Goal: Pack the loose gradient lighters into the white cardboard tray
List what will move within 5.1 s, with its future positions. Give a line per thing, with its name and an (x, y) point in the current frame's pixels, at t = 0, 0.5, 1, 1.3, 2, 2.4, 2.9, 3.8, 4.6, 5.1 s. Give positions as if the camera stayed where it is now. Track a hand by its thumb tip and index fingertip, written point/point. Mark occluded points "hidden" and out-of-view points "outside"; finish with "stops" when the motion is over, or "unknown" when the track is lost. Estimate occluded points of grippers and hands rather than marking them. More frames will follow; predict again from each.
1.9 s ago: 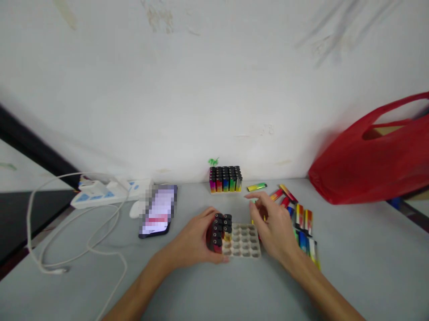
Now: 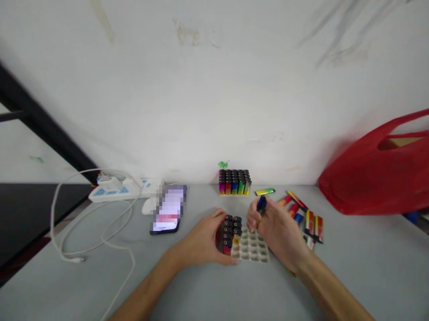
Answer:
blue-to-gold gradient lighter: (261, 208) (272, 217) (269, 216) (268, 216) (265, 221) (265, 218) (253, 221) (243, 236) (252, 246) (250, 243)
left hand: (238, 268)/(231, 233) (238, 265)/(231, 234) (239, 266)/(231, 234) (239, 267)/(231, 234) (237, 267)/(236, 226) (238, 267)/(235, 229) (238, 267)/(232, 232) stops
right hand: (264, 195)/(257, 212) (270, 200)/(276, 232) (266, 205)/(273, 231) (266, 202)/(271, 231) (263, 209)/(272, 235) (264, 205)/(270, 232) (250, 214)/(244, 215) (231, 245)/(230, 229) (254, 257)/(256, 249) (245, 253)/(248, 243)

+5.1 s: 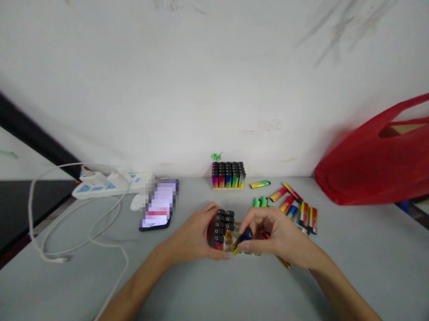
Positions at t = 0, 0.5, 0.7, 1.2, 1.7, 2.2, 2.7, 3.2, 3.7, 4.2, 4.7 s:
blue-to-gold gradient lighter: (243, 239) (241, 235) (238, 236) (234, 233) (231, 233) stops
blue-to-gold gradient lighter: (292, 211) (292, 211) (292, 211) (292, 211) (292, 211) (292, 211) (292, 211) (287, 213) (274, 209) (251, 214) (260, 211)
right hand: (238, 250)/(241, 238) (234, 240)/(246, 237) (233, 237)/(242, 236) (228, 238)/(235, 232) (231, 237)/(231, 230) (240, 224)/(235, 221) (280, 212)/(283, 195) (283, 223)/(283, 199) (268, 201)/(270, 199) (252, 201)/(251, 210) (258, 197)/(256, 200)

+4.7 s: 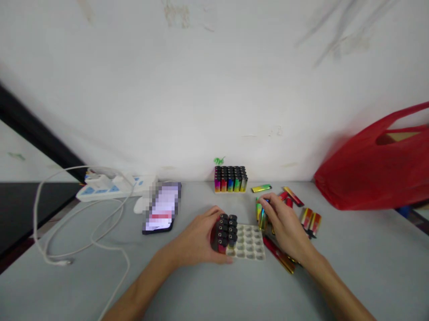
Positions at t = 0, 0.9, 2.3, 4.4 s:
blue-to-gold gradient lighter: (263, 214) (263, 214) (262, 222) (254, 224)
left hand: (233, 267)/(227, 234) (234, 266)/(228, 233) (233, 266)/(229, 232) (234, 272)/(235, 223)
right hand: (260, 201)/(257, 205) (260, 199)/(259, 226) (256, 210)/(265, 235) (250, 211)/(248, 227)

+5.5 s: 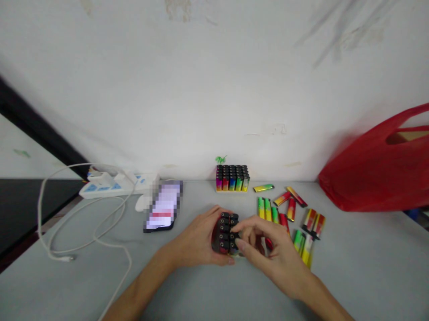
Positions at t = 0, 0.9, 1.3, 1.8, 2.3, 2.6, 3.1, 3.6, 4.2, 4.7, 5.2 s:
green-to-gold gradient lighter: (261, 209) (261, 212) (256, 211) (265, 208) (267, 217) (267, 216) (262, 220) (262, 223) (258, 221) (250, 218) (245, 219)
right hand: (236, 240)/(233, 236) (257, 216)/(256, 203) (254, 216)/(250, 200) (261, 202)/(254, 202) (263, 204)/(273, 235) (263, 206)/(271, 234) (262, 202)/(263, 234) (257, 208)/(265, 239) (257, 203)/(255, 231) (245, 214)/(244, 210) (242, 219)/(237, 217)

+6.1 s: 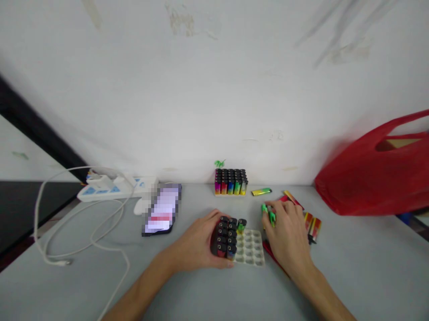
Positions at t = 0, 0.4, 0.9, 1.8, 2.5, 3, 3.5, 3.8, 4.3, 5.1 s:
green-to-gold gradient lighter: (265, 210) (261, 216) (254, 210) (269, 218) (264, 220) (262, 223) (262, 222) (262, 222) (263, 222) (258, 221)
left hand: (234, 271)/(235, 227) (233, 270)/(232, 231) (234, 272)/(237, 212) (233, 270)/(237, 215) (234, 271)/(236, 216) (234, 270)/(237, 217) (234, 271)/(236, 217) (233, 274)/(233, 212) (229, 243)/(230, 211) (242, 276)/(245, 217)
right hand: (265, 210)/(264, 206) (260, 212)/(262, 214) (254, 210)/(253, 205) (262, 207)/(269, 232) (261, 205)/(263, 232) (256, 210)/(261, 237) unknown

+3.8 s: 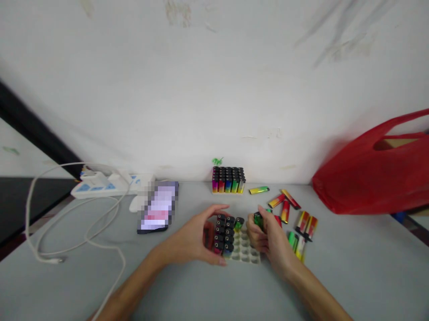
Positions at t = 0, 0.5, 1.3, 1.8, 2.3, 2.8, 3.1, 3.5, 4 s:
green-to-gold gradient lighter: (258, 220) (258, 221) (255, 220) (248, 231) (240, 227) (239, 227) (238, 230) stops
left hand: (228, 272)/(230, 210) (225, 242)/(227, 209) (238, 274)/(241, 215) (235, 264)/(238, 208) stops
right hand: (253, 205)/(259, 233) (253, 208)/(258, 233) (255, 204)/(250, 221) (244, 222)/(242, 221) (241, 229)/(238, 222) (240, 231)/(235, 224) (244, 223)/(236, 217) (269, 212)/(275, 214) (258, 209)/(262, 218)

